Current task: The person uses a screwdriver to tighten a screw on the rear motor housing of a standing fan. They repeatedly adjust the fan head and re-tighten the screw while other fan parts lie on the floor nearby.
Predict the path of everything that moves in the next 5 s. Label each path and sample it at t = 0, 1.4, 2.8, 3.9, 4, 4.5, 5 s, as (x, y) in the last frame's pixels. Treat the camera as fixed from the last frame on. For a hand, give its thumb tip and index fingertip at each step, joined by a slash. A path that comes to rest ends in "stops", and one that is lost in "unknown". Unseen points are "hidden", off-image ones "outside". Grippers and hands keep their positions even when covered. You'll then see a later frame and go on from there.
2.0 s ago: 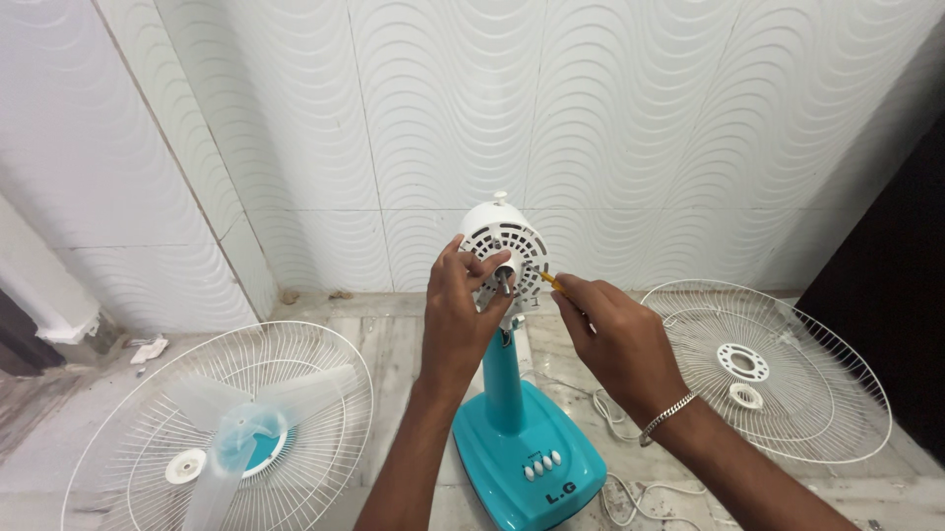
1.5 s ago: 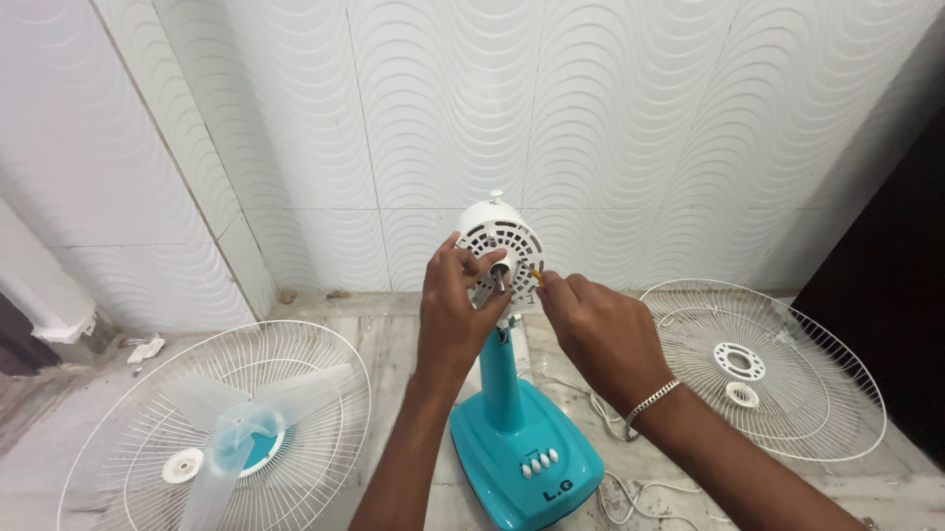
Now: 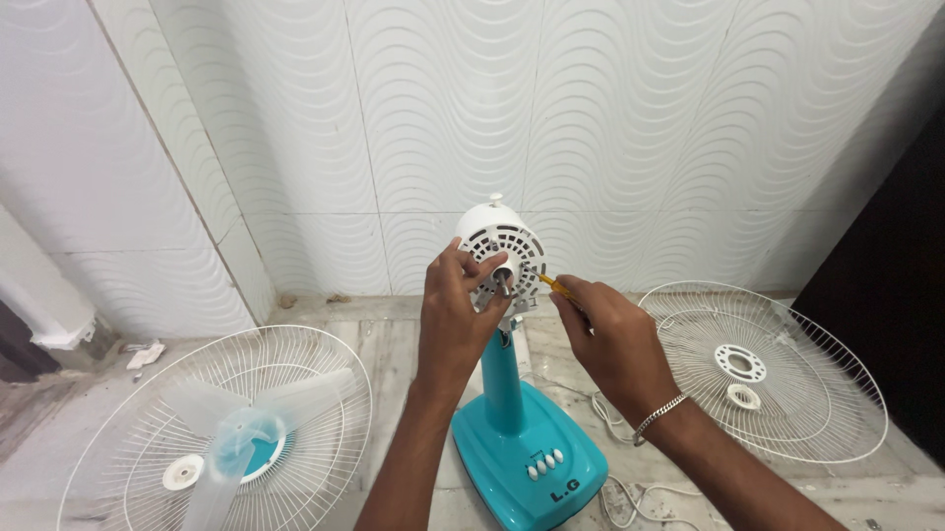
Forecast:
yellow screwdriver: (558, 288) (557, 290) (556, 291) (540, 293) (540, 295) (534, 285) (539, 292)
left hand: (510, 285)/(477, 248) (506, 287)/(481, 270) (507, 287)/(484, 271) stops
right hand: (555, 302)/(561, 280) (553, 301)/(563, 286) (552, 304)/(562, 286) (533, 308)/(555, 310) (532, 307)/(555, 314) (535, 286)/(551, 316) (531, 299)/(551, 315)

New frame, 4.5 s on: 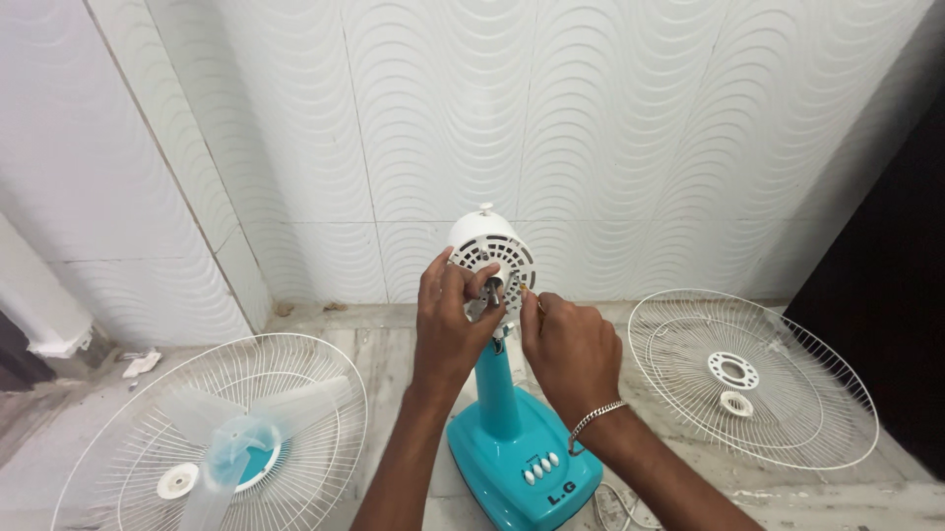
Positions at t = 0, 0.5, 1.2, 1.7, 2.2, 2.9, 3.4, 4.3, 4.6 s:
yellow screwdriver: (524, 294) (529, 299) (543, 299) (565, 298) (604, 332) (655, 409) (684, 413) (710, 448) (685, 452)
left hand: (501, 299)/(485, 282) (503, 292)/(479, 280) (507, 307)/(485, 259) (506, 298)/(485, 254) (512, 300)/(488, 258) (526, 323)/(473, 258) (513, 350)/(476, 283) (504, 399)/(460, 354) (528, 415)/(498, 380)
right hand: (525, 294)/(541, 324) (521, 308)/(541, 323) (535, 313)/(550, 303) (558, 307)/(558, 311) (596, 351)/(596, 345) (646, 431)/(645, 418) (670, 429)/(671, 422) (701, 460)/(707, 451) (675, 467)/(679, 456)

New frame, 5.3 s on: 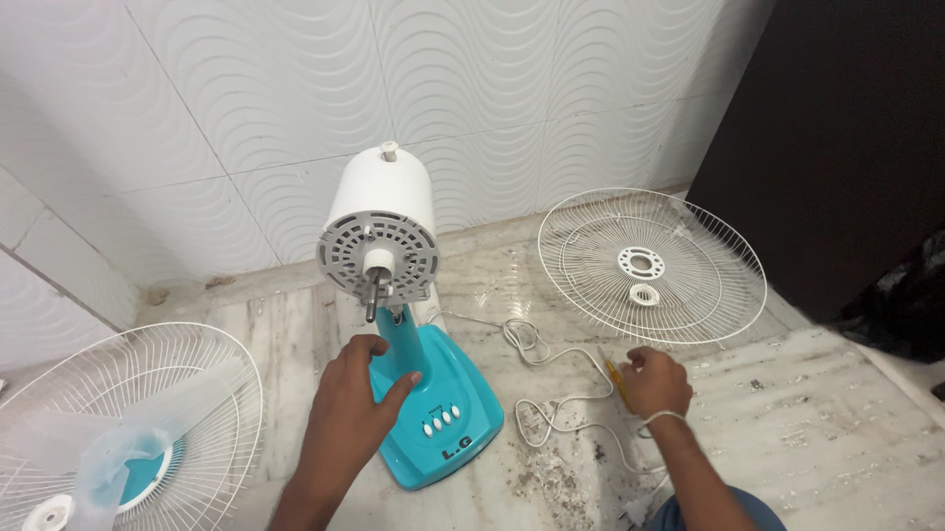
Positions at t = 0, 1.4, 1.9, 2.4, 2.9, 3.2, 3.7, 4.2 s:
teal table fan body with white motor housing: (394, 320) (394, 320) (394, 320) (394, 320) (389, 302) (376, 288) (379, 287) (386, 289)
white power cord with plug: (549, 381) (549, 381) (514, 325) (500, 300) stops
left hand: (416, 376)/(381, 347) (397, 374)/(364, 338) (393, 371)/(362, 337) (394, 339)/(339, 299) (414, 306)/(375, 274) (399, 294)/(355, 261) (462, 358)/(420, 353) (521, 374)/(496, 339)
right hand: (623, 368)/(629, 357) (534, 322)/(531, 301) (533, 337)/(526, 325) (546, 341)/(522, 305) (587, 349)/(594, 316) (604, 352)/(610, 324) (615, 352)/(617, 335) (701, 367)/(701, 357)

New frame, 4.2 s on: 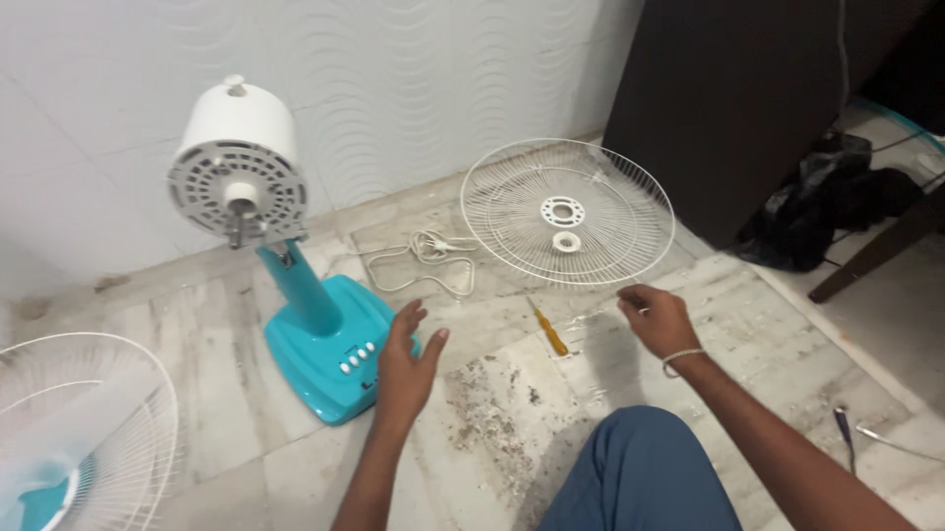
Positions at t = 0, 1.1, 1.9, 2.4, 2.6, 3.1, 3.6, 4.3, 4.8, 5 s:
teal table fan body with white motor housing: (285, 263) (285, 263) (285, 263) (285, 263) (285, 263) (297, 264) (299, 265) (311, 287) stops
small metal screw: hidden (678, 311) (464, 278) (481, 296) (481, 299) (481, 297) (477, 300) (474, 302) stops
left hand: (444, 333)/(418, 302) (434, 329)/(412, 303) (248, 329)/(193, 295) (261, 286)/(138, 207) (255, 231)/(189, 108) (280, 214)/(233, 122) (282, 208)/(234, 119) (282, 235)/(249, 140) (298, 282)/(204, 122) (300, 325)/(200, 163)
right hand: (622, 304)/(621, 294) (669, 311)/(675, 308) (464, 283)/(468, 275) (486, 299)/(485, 293) (484, 302)/(483, 296) (486, 301)/(485, 296) (483, 301)/(479, 298) (480, 304)/(476, 300) stops

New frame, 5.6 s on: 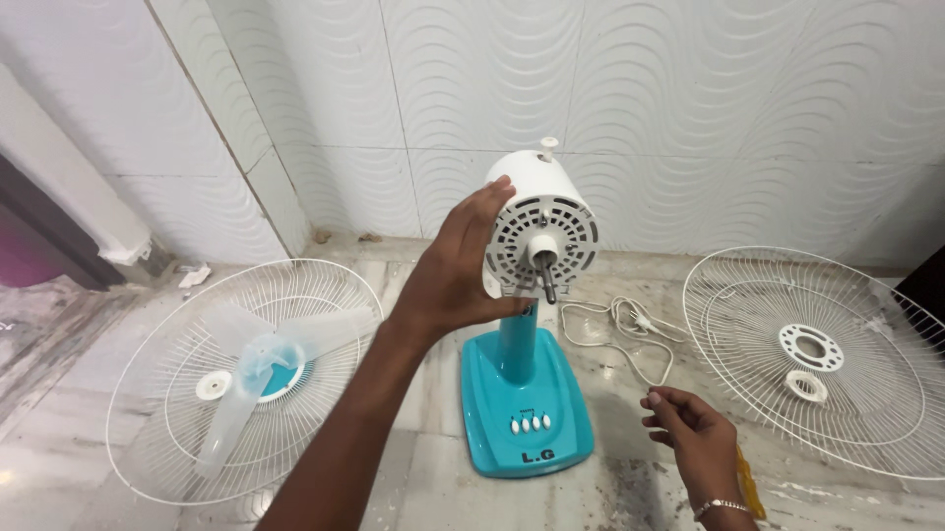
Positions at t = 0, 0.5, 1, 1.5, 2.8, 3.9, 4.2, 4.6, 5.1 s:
small metal screw: (651, 392) (646, 366) (562, 272) (515, 248) (529, 246) (515, 226) (521, 235) (529, 246) (519, 255)
left hand: (530, 307)/(509, 188) (526, 299)/(501, 181) (523, 299)/(492, 173) (517, 296)/(484, 171) (512, 293)/(481, 161) (501, 255)/(484, 224) (503, 251)/(494, 227) (513, 258)/(495, 226) (502, 266)/(472, 224)
right hand: (656, 399)/(652, 393) (659, 375)/(648, 365) (567, 272)/(563, 289) (515, 260)/(533, 263) (529, 258)/(549, 263) (516, 235)/(528, 233) (513, 256)/(533, 234) (534, 259)/(533, 239) (523, 264)/(527, 252)

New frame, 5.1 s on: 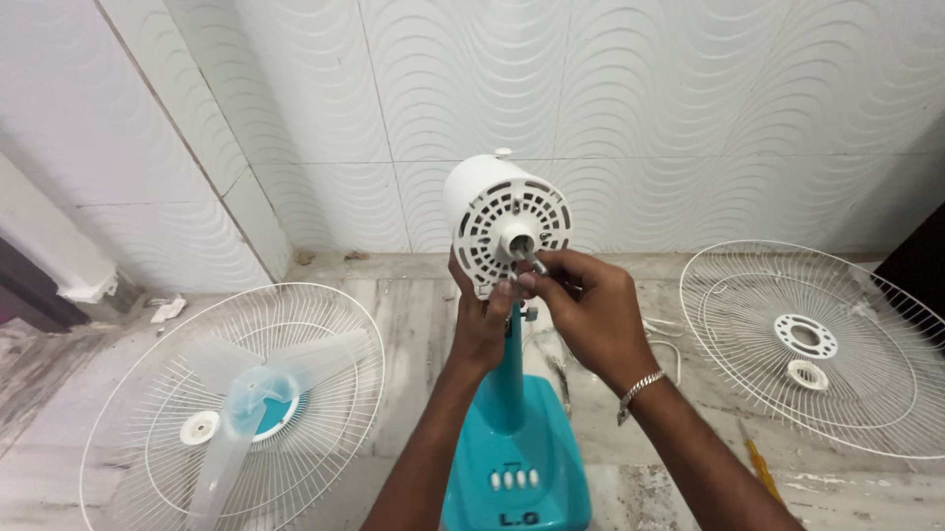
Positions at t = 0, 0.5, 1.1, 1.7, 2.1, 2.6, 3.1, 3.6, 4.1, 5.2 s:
small metal screw: (524, 271) (515, 257) (528, 260) (513, 250) (512, 250) (517, 251) (518, 250) (521, 252) (513, 259) hidden
right hand: (529, 280)/(531, 267) (525, 263)/(521, 252) (535, 268)/(537, 251) (521, 260)/(521, 243) (518, 258)/(522, 244) (522, 250)/(534, 246) (522, 256)/(526, 263) (522, 255)/(535, 258) (509, 281)/(516, 262) (717, 414)/(720, 393)

